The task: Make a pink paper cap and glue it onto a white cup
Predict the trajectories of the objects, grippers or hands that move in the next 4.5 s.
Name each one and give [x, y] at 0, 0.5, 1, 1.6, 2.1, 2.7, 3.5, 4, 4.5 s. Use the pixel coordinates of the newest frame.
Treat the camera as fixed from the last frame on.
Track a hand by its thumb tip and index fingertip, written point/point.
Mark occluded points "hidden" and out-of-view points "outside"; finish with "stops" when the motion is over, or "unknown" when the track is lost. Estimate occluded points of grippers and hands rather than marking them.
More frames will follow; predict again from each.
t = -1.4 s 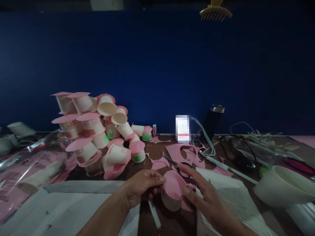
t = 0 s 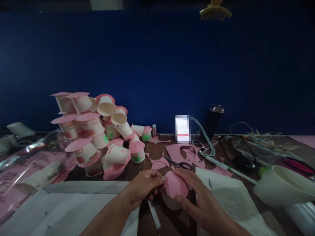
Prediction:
left hand: [168, 176]/[162, 183] [171, 173]/[167, 179] [171, 173]/[167, 180] [171, 173]/[166, 179] [171, 172]/[168, 179] [170, 172]/[167, 179] [176, 197]/[170, 176] stops
right hand: [177, 195]/[176, 171] [177, 197]/[176, 171] [180, 201]/[179, 163] [175, 213]/[177, 166] [174, 210]/[172, 173] [175, 208]/[173, 173] [176, 197]/[173, 174] [179, 190]/[178, 169] [181, 183]/[179, 169]

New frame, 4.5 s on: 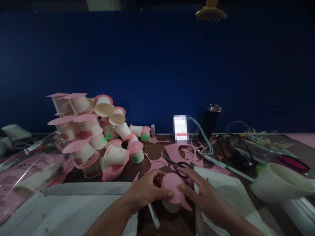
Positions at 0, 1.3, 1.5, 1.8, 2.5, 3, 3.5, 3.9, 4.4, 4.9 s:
left hand: [175, 196]/[169, 177] [168, 171]/[167, 175] [166, 170]/[166, 166] [168, 178]/[175, 170] [170, 179]/[174, 177] [173, 186]/[176, 174] [175, 197]/[176, 173] [175, 196]/[176, 173] [170, 184]/[170, 165] [174, 191]/[172, 167]
right hand: [180, 183]/[178, 168] [179, 173]/[177, 167] [181, 174]/[178, 164] [182, 182]/[173, 172] [180, 184]/[172, 173] [178, 191]/[173, 172] [178, 191]/[173, 173] [179, 190]/[174, 172] [191, 177]/[184, 162] [180, 188]/[172, 171]

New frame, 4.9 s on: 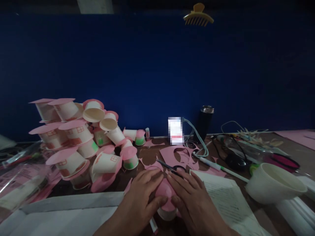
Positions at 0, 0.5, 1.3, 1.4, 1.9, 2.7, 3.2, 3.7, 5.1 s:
white paper cup: [167, 214] [167, 214] [167, 214] [167, 214] [167, 214] [167, 214] [167, 214] [167, 214] [165, 205]
left hand: [168, 200]/[166, 173] [160, 219]/[161, 175] [158, 198]/[163, 175] [158, 198]/[166, 176] [167, 210]/[167, 175] [163, 208]/[166, 174] [157, 204]/[164, 176] [156, 209]/[164, 176] [166, 201]/[166, 178]
right hand: [175, 196]/[166, 177] [175, 204]/[174, 172] [180, 199]/[171, 173] [176, 202]/[170, 175] [169, 213]/[169, 175] [169, 209]/[166, 178] [172, 209]/[172, 172] [173, 198]/[170, 173] [192, 174]/[187, 164]

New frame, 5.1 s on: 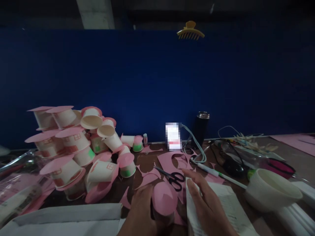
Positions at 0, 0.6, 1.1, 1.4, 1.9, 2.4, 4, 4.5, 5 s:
pink paper cap: [164, 198] [155, 191] [159, 194] [152, 184] [150, 178] [156, 183] [157, 186] [157, 188] [157, 190]
white paper cup: [162, 216] [154, 170] [161, 174] hidden hidden hidden hidden hidden [156, 172]
left hand: [163, 211]/[163, 186] [147, 191]/[148, 172] [155, 200]/[152, 175] [150, 191]/[143, 170] [151, 188]/[141, 171] [154, 193]/[149, 173] stops
right hand: [189, 181]/[184, 171] [184, 183]/[180, 174] [174, 192]/[172, 193] [181, 181]/[180, 185] [182, 183]/[181, 177] [170, 211]/[156, 200] [162, 221]/[151, 215] [169, 214]/[157, 204] [180, 207]/[168, 190]

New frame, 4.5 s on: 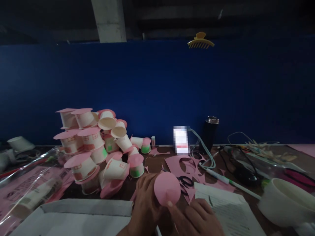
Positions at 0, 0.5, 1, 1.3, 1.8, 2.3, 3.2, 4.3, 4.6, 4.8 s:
pink paper cap: [167, 189] [167, 191] [170, 193] [172, 194] [167, 185] [168, 186] [169, 188] [174, 193] [180, 190] [179, 191]
left hand: [165, 197]/[161, 176] [163, 196]/[161, 175] [162, 196]/[164, 176] [164, 197]/[166, 178] [167, 193]/[161, 175] [168, 198]/[162, 176] [164, 196]/[163, 177] [177, 205]/[167, 180] [175, 202]/[166, 172] [172, 195]/[171, 174]
right hand: [180, 214]/[168, 204] [191, 209]/[178, 191] [189, 210]/[177, 187] [190, 207]/[179, 183] [189, 212]/[175, 193] [181, 215]/[170, 204] [181, 214]/[168, 202] [181, 196]/[177, 177] [187, 194]/[183, 175] [187, 194]/[185, 175]

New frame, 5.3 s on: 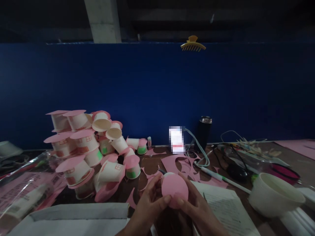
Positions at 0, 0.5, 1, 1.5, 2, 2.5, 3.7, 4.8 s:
pink paper cap: [175, 191] [175, 190] [174, 190] [172, 187] [172, 193] [174, 197] [175, 206] [171, 197]
white paper cup: [169, 174] [169, 173] [169, 173] [169, 174] [169, 175] [170, 179] [170, 186] hidden
left hand: [168, 195]/[165, 173] [170, 199]/[164, 173] [169, 198]/[163, 172] [168, 197]/[165, 173] [162, 186]/[163, 174] [164, 189]/[164, 175] [171, 196]/[168, 180] [164, 183]/[171, 183]
right hand: [179, 195]/[179, 175] [176, 196]/[177, 173] [177, 196]/[179, 172] [186, 186]/[181, 172] [183, 188]/[180, 173] [183, 186]/[181, 173] [179, 188]/[176, 177] [178, 189]/[176, 179]

